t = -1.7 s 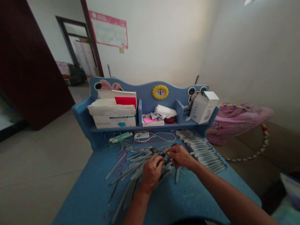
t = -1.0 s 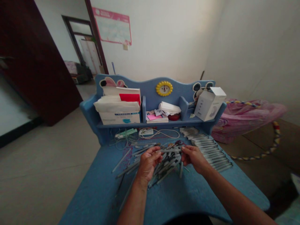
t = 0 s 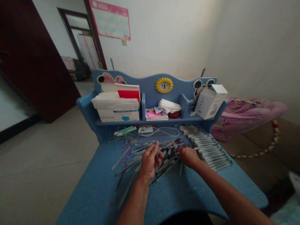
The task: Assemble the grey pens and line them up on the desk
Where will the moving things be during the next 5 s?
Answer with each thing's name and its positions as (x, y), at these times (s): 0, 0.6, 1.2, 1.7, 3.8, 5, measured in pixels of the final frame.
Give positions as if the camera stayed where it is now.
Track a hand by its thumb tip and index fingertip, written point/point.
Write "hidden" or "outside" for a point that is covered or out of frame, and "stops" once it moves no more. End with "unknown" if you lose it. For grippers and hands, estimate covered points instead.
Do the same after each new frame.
grey pen: (157, 154) (166, 155) (168, 155) (170, 155) (202, 127) (198, 131)
left hand: (159, 146)/(161, 144) (169, 156)/(172, 157) (171, 158)/(170, 152) (171, 160)/(171, 154) (165, 151)/(163, 154) (166, 151)/(165, 154)
right hand: (179, 155)/(178, 154) (177, 152)/(178, 151) (175, 153)/(175, 153) (174, 155)/(174, 155) (209, 131)/(204, 130) (202, 135)/(199, 134)

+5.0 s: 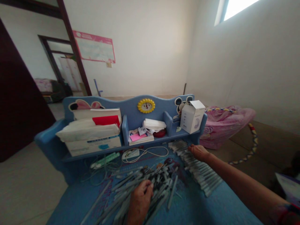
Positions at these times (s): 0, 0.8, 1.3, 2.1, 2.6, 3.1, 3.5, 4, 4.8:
grey pen: (172, 191) (172, 191) (172, 191) (163, 195) (154, 183) (154, 182) (153, 182) (156, 184) (155, 183)
left hand: (155, 183)/(154, 187) (153, 185)/(154, 188) (151, 185)/(153, 187) (166, 199)/(168, 198) (154, 188)/(156, 189) (154, 189)/(155, 187) (154, 189)/(155, 188) (156, 190)/(158, 189) (156, 190)/(156, 190)
right hand: (193, 152)/(190, 151) (193, 154)/(190, 154) (186, 160)/(183, 161) (174, 192)/(171, 194) (180, 166)/(177, 168) (169, 170)/(169, 166) (166, 170)/(166, 166) (160, 170)/(162, 169) (182, 182)/(178, 182)

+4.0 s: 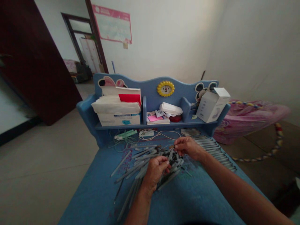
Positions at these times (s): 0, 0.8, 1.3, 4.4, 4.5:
right hand: (174, 147)/(175, 146) (191, 161)/(187, 161) (192, 153)/(187, 151) (179, 165)/(177, 165) (179, 166)/(177, 165)

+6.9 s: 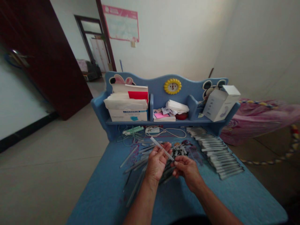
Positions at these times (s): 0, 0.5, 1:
right hand: (174, 162)/(175, 160) (181, 160)/(183, 159) (197, 161)/(195, 162)

